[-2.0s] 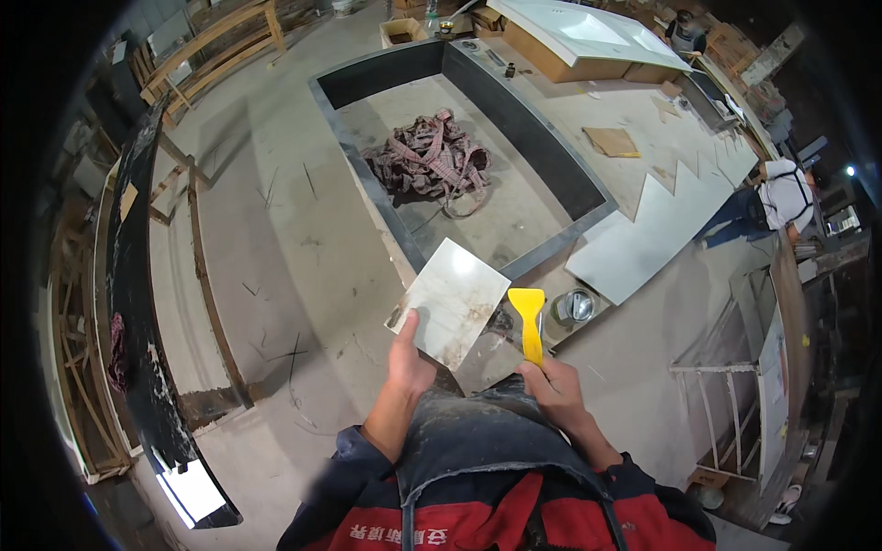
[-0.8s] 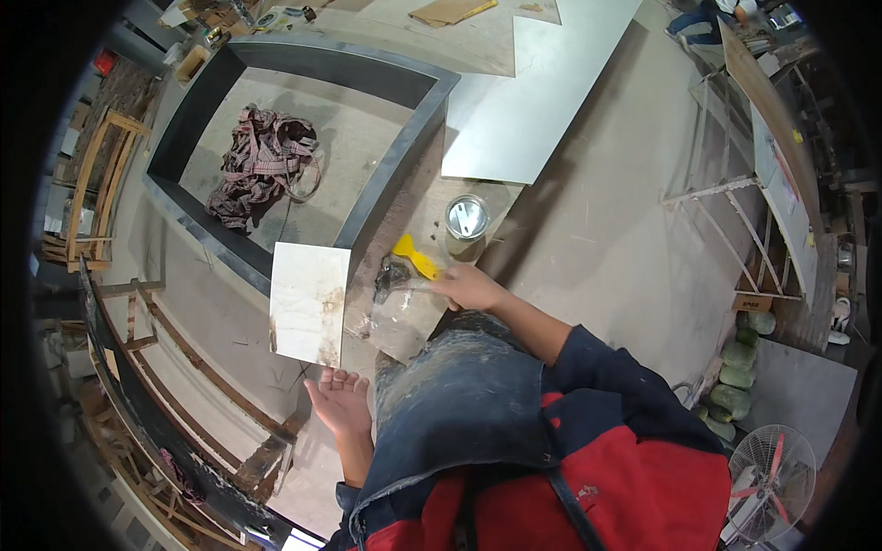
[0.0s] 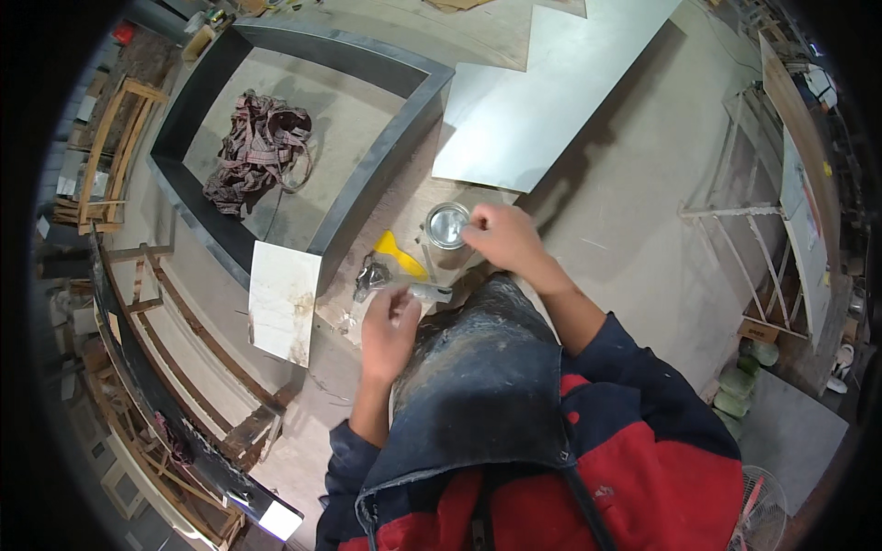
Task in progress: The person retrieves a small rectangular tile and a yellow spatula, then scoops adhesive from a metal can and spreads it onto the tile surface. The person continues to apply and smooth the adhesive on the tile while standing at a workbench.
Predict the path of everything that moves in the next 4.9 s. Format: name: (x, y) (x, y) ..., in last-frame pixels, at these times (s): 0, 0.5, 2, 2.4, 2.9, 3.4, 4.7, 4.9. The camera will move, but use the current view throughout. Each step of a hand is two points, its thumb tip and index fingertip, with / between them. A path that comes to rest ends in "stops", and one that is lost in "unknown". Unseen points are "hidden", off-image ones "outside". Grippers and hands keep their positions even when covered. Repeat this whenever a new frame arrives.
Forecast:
small flat metal blade: (475, 225) (501, 225) (474, 234) (479, 241) (471, 242) (468, 242) (480, 240) (478, 242)
left hand: (420, 305)/(403, 286) (460, 251)/(441, 196) (449, 256)/(431, 204) (446, 262)/(417, 209) (445, 261)/(419, 211) (443, 259)/(417, 208) (457, 262)/(428, 205) (452, 256)/(432, 204)
right hand: (465, 232)/(476, 232) (491, 231)/(491, 231) (470, 238)/(469, 237) (484, 247)/(479, 250) (471, 249)/(467, 248) (469, 249)/(464, 257) (482, 248)/(482, 251) (477, 249)/(478, 254)

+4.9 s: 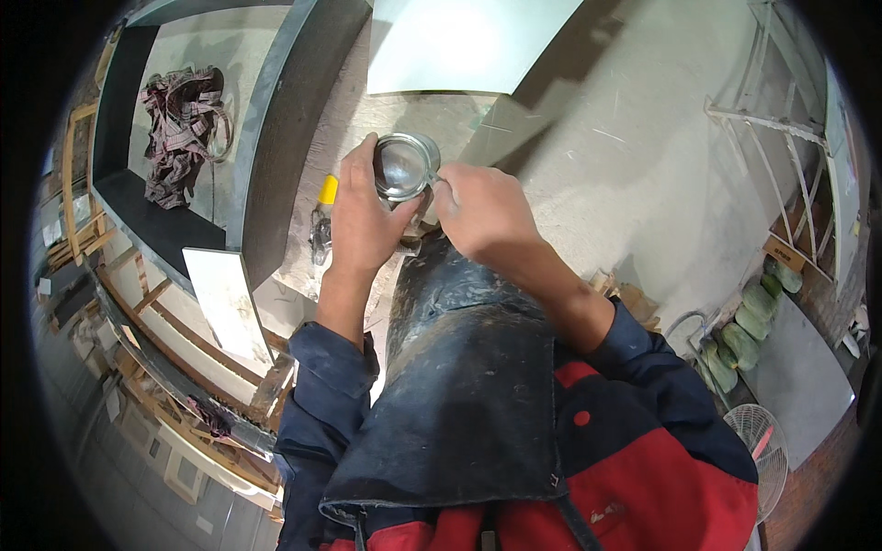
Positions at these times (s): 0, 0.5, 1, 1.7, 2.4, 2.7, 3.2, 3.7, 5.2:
round metal can lid: (400, 167) (402, 165) (398, 165) (410, 170) (402, 164) (404, 168) (415, 177) (404, 166) (405, 171)
left hand: (414, 194)/(372, 134) (416, 193)/(375, 136) (417, 192)/(371, 135) (430, 192)/(376, 145) (425, 192)/(369, 145) (430, 191)/(370, 147) (437, 199)/(379, 153) (432, 193)/(373, 147) (410, 206)/(386, 133)

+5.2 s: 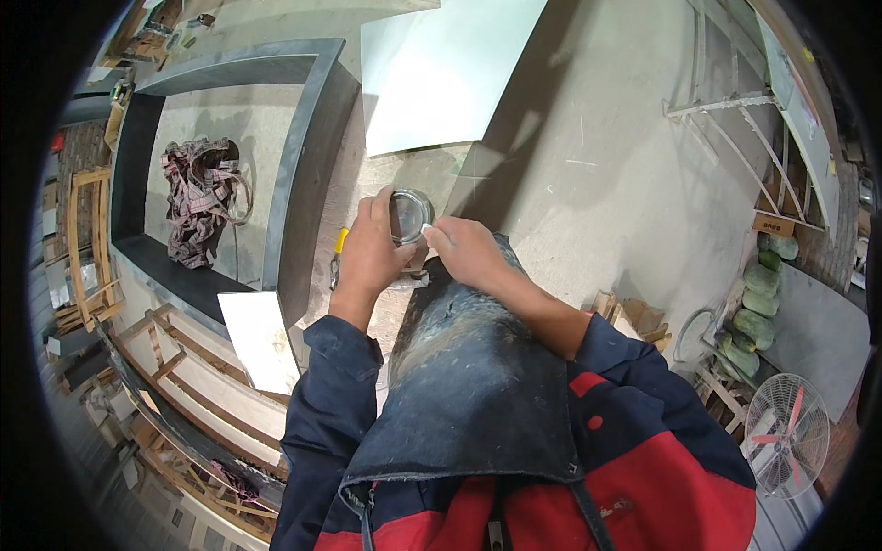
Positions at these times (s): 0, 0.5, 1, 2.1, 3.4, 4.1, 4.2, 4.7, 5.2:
round metal can lid: (405, 216) (390, 209) (395, 204) (395, 216) (388, 213) (366, 248) (370, 271) (377, 332) (387, 324)
small flat metal blade: (427, 229) (419, 209) hidden hidden hidden hidden (448, 182) (433, 159) (416, 169)
left hand: (413, 245)/(386, 186) (416, 224)/(366, 190) (416, 220)/(370, 180) (408, 242)/(379, 185) (407, 236)/(367, 186) (379, 261)/(343, 234) (381, 284)/(346, 259) (390, 338)/(360, 329) (405, 329)/(363, 322)
right hand: (428, 230)/(437, 238) (419, 212)/(429, 221) (420, 206)/(426, 213) (417, 222)/(429, 227) (420, 215)/(433, 222) (440, 197)/(445, 204) (447, 186)/(450, 189) (451, 164)/(448, 149) (394, 246)/(401, 233)

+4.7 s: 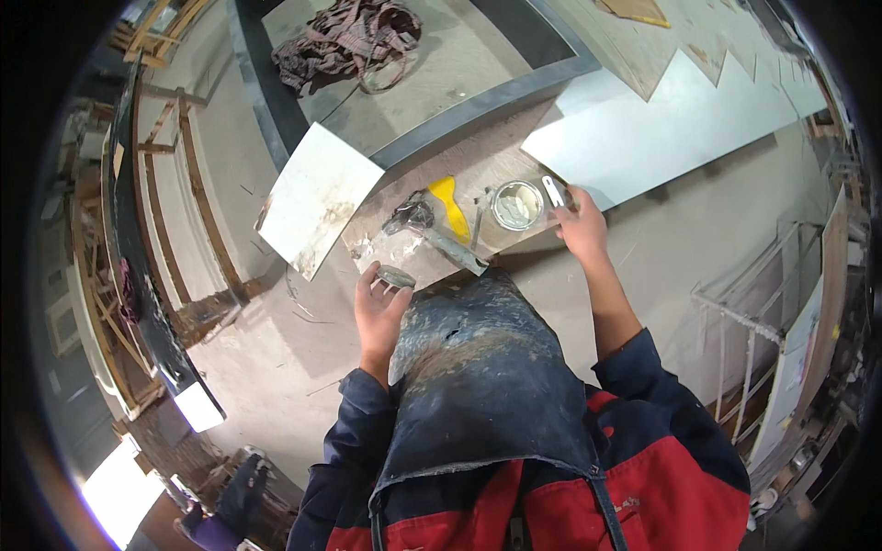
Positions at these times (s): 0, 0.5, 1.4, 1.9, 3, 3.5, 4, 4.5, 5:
yellow spatula: (451, 205) (448, 201) (532, 227) (518, 208) (522, 210) (522, 218) (540, 210) (538, 212) (332, 223)
left hand: (408, 291)/(383, 263) (415, 293)/(389, 259) (457, 290)/(435, 240) (527, 244)/(487, 190) (530, 234)/(495, 190) (526, 234)/(494, 191) (513, 246)/(473, 197) (365, 288)/(361, 269) (291, 234)/(315, 217)
right hand: (559, 206)/(564, 194) (467, 225)/(480, 219) (565, 234)/(572, 225) (555, 199)/(554, 193) (536, 214)/(549, 221) (533, 219)/(532, 238) (553, 219)/(551, 232) (559, 218)/(550, 226) (375, 218)/(375, 200)

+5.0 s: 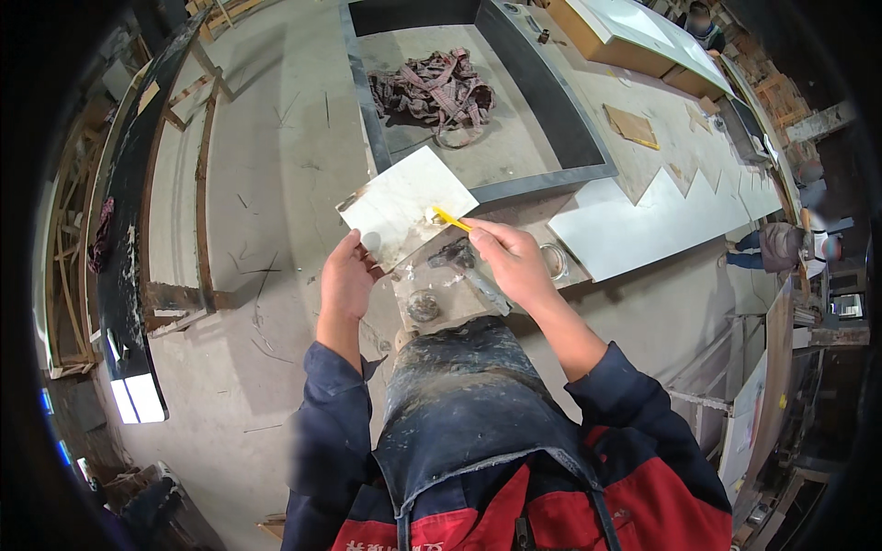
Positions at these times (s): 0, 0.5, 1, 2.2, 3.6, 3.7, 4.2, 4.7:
yellow spatula: (453, 220) (430, 223) (443, 224) (208, 297) (328, 254) (352, 246) (411, 247) (416, 251)
small white tube: hidden hidden hidden (119, 344) (301, 266) (319, 258) (364, 258) (367, 263)
small white tube cap: hidden hidden hidden (114, 330) (303, 270) (350, 258) (399, 247) (399, 257)
left hand: (355, 233)/(375, 229) (366, 223)/(378, 210) (372, 225)/(385, 223) (129, 347)/(124, 347) (304, 277)/(314, 279) (323, 272)/(332, 270) (371, 268)/(379, 264) (375, 273)/(380, 272)
right hand: (475, 232)/(465, 223) (443, 252)/(442, 229) (464, 251)/(463, 229) (208, 315)/(211, 317) (323, 263)/(341, 252) (346, 261)/(365, 248) (396, 252)/(404, 247) (399, 260)/(406, 260)

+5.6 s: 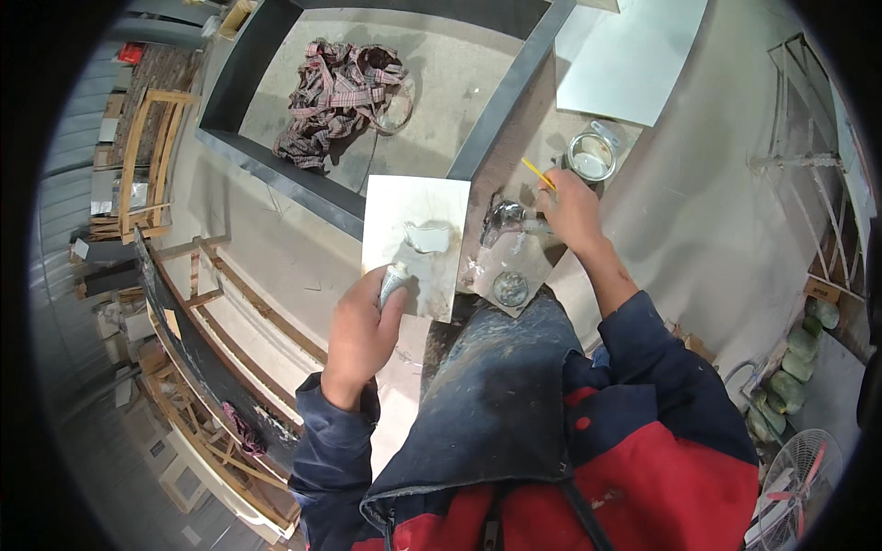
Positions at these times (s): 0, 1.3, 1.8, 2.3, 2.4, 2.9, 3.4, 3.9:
yellow spatula: (539, 175) (496, 234) (495, 237) (492, 241) (491, 241) (488, 242) (568, 198) (562, 231)
small white tube: (391, 284) (386, 287) (378, 288) (383, 282) (384, 281) (378, 282) (485, 346) (492, 276)
left hand: (402, 292)/(399, 274) (389, 291)/(393, 285) (377, 280)/(385, 275) (374, 264)/(397, 279) (375, 262)/(399, 276) (373, 267)/(391, 272) (484, 356)/(489, 333) (485, 288)/(485, 254)
right hand: (544, 194)/(547, 185) (504, 252)/(505, 244) (501, 255)/(504, 248) (501, 258)/(505, 249) (500, 260)/(504, 250) (496, 258)/(498, 251) (569, 204)/(552, 210) (571, 241)/(562, 237)

